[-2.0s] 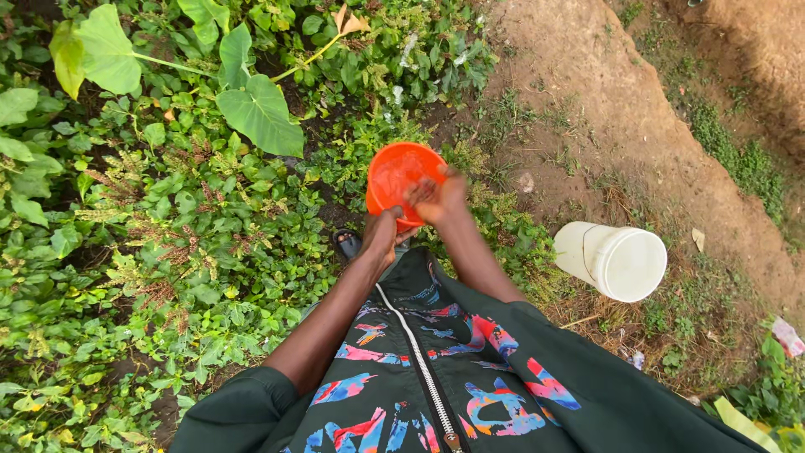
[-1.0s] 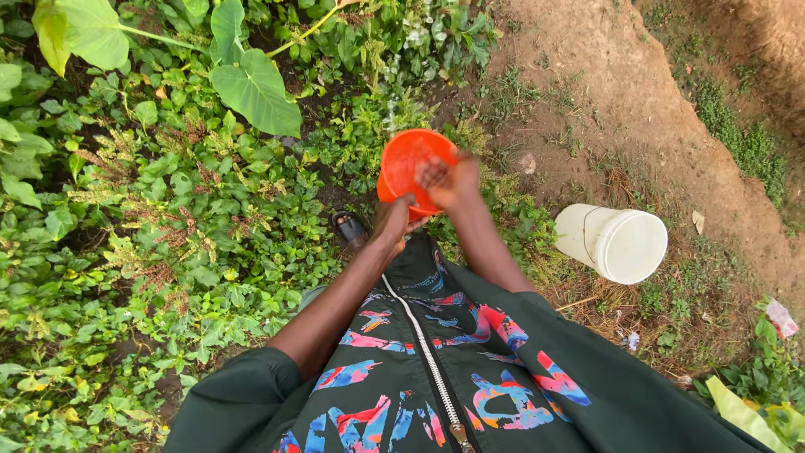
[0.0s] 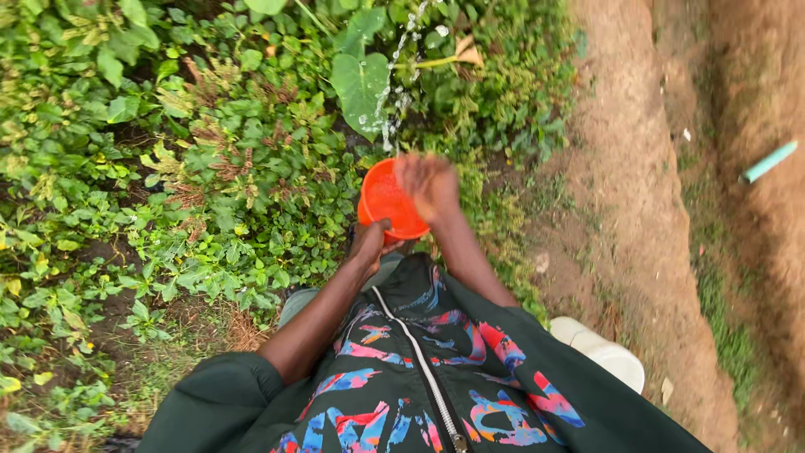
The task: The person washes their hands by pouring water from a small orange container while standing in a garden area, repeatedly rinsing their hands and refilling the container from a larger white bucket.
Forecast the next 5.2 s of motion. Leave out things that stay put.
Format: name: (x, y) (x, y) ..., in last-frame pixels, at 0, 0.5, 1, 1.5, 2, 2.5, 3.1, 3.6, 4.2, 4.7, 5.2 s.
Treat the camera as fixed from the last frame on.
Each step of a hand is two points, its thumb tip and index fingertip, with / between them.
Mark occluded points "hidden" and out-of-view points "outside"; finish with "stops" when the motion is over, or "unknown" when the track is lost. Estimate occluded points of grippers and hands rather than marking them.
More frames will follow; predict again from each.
small orange plastic container: (395, 200) (311, 213) (249, 220) (213, 240) (223, 252) (217, 258) (221, 241) (248, 244) (245, 222) (273, 238) (254, 255)
left hand: (390, 225)/(393, 217) (314, 229)/(319, 225) (250, 238)/(256, 232) (213, 255)/(226, 251) (225, 268)/(228, 255) (225, 279)/(210, 260) (236, 263)/(221, 256) (244, 263)/(243, 267) (249, 243)/(255, 244) (269, 251)/(276, 245) (227, 264)/(259, 259)
right hand: (430, 152)/(423, 155) (297, 107)/(303, 127) (183, 103)/(163, 107) (104, 153)/(69, 146) (195, 217)/(180, 224) (222, 223)/(218, 234) (212, 195)/(203, 212) (181, 149)/(171, 164) (188, 133)/(175, 144) (223, 156)/(196, 144) (265, 278)/(261, 258)

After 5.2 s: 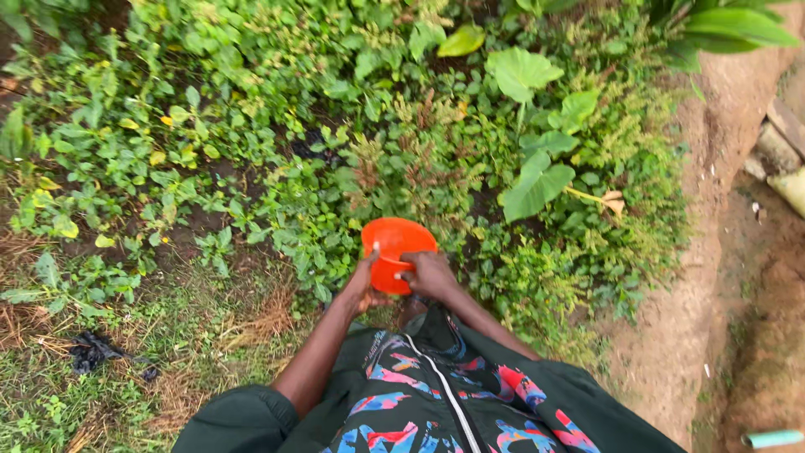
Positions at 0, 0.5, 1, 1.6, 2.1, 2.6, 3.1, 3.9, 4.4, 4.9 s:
small orange plastic container: (399, 254) (366, 88) (305, 220) (441, 365) outside outside outside outside outside outside
left hand: (377, 249)/(388, 259) (309, 233)/(310, 234) (292, 267)/(304, 266) (424, 304)/(447, 321) outside outside outside outside outside outside
right hand: (403, 277)/(403, 260) (384, 84)/(385, 69) (343, 212)/(340, 208) (520, 376)/(496, 356) outside outside outside outside outside outside

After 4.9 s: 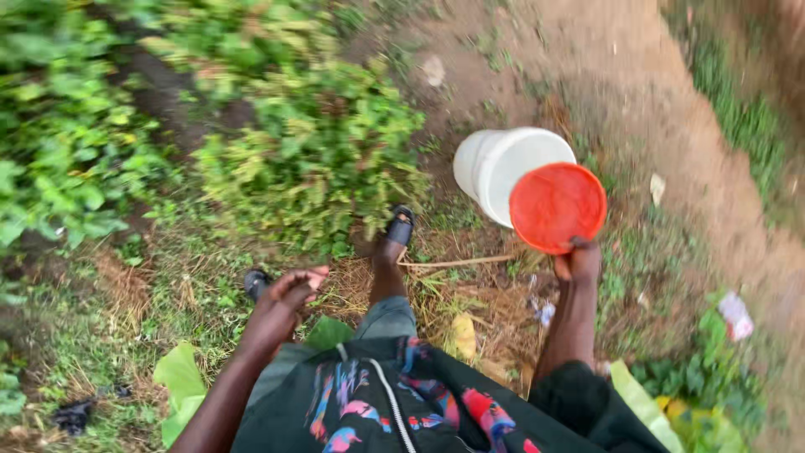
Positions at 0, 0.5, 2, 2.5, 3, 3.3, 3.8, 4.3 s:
small orange plastic container: (557, 208) (306, 229) outside outside outside outside outside outside
left hand: (310, 285)/(321, 281) outside outside outside outside outside outside outside
right hand: (566, 232)/(571, 203) (332, 283)/(330, 211) outside outside outside outside outside outside

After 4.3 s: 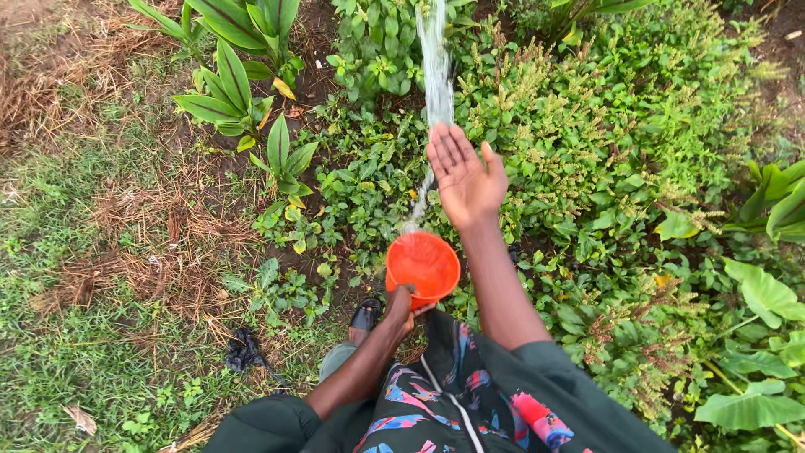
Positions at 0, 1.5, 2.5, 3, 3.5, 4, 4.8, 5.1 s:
small orange plastic container: (421, 269) (414, 252) (398, 244) (373, 245) (374, 250) (406, 268) (423, 263) (437, 256)
left hand: (415, 284)/(412, 269) (411, 269)/(415, 260) (393, 264)/(392, 253) (375, 265)/(373, 258) (377, 270)/(375, 262) (401, 281)/(407, 277) (424, 277)/(420, 260) (429, 277)/(418, 261)
right hand: (480, 159)/(455, 148) (454, 215)/(431, 210) (423, 219)/(408, 228) (390, 204)/(380, 215) (385, 208)/(369, 214) (440, 212)/(430, 212) (470, 216)/(458, 209) (495, 206)/(473, 200)

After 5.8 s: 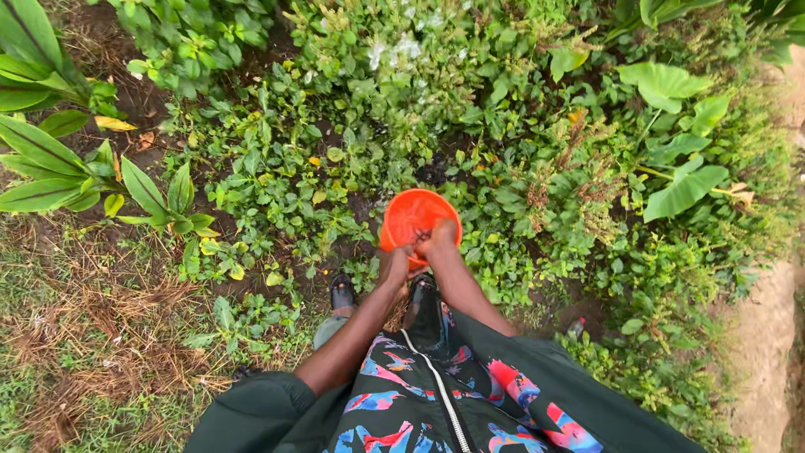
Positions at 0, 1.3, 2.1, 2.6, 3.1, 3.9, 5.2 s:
small orange plastic container: (420, 228) (414, 217) (417, 209) (427, 218) (438, 246) (453, 221) (552, 152)
left hand: (409, 244)/(413, 238) (412, 222)/(409, 215) (417, 220)/(418, 223) (425, 225)/(419, 217) (442, 245)/(442, 242) (461, 228)/(435, 233) (453, 209)/(441, 217)
right hand: (434, 202)/(425, 203) (470, 118)/(441, 103) (469, 65)/(461, 76) (516, 71)/(487, 53) (511, 183)/(495, 185) (588, 114)/(571, 113) (592, 155)/(590, 135)

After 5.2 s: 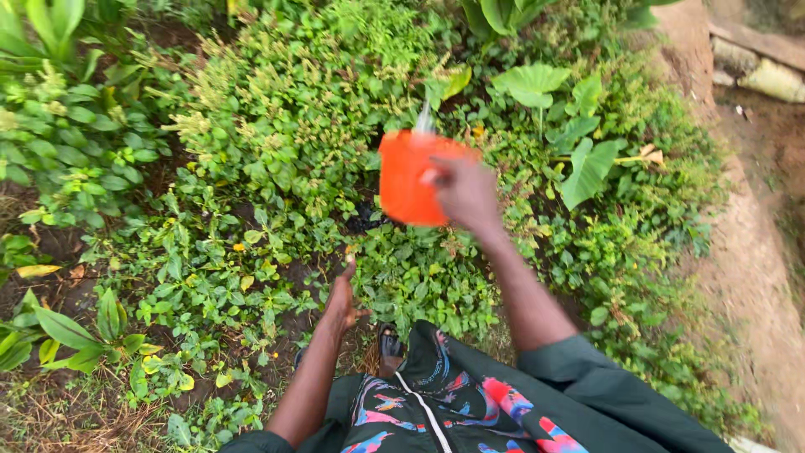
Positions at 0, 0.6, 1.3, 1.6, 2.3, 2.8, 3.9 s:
small orange plastic container: (425, 179) (434, 296) (364, 323) (377, 344) outside outside outside
left hand: (351, 260)/(352, 267) (334, 288)/(341, 284) (306, 300)/(325, 298) (318, 302)/(344, 319) outside outside outside
right hand: (436, 181)/(429, 163) (434, 290)/(438, 279) (347, 357)/(353, 345) (381, 392)/(402, 356) outside outside outside

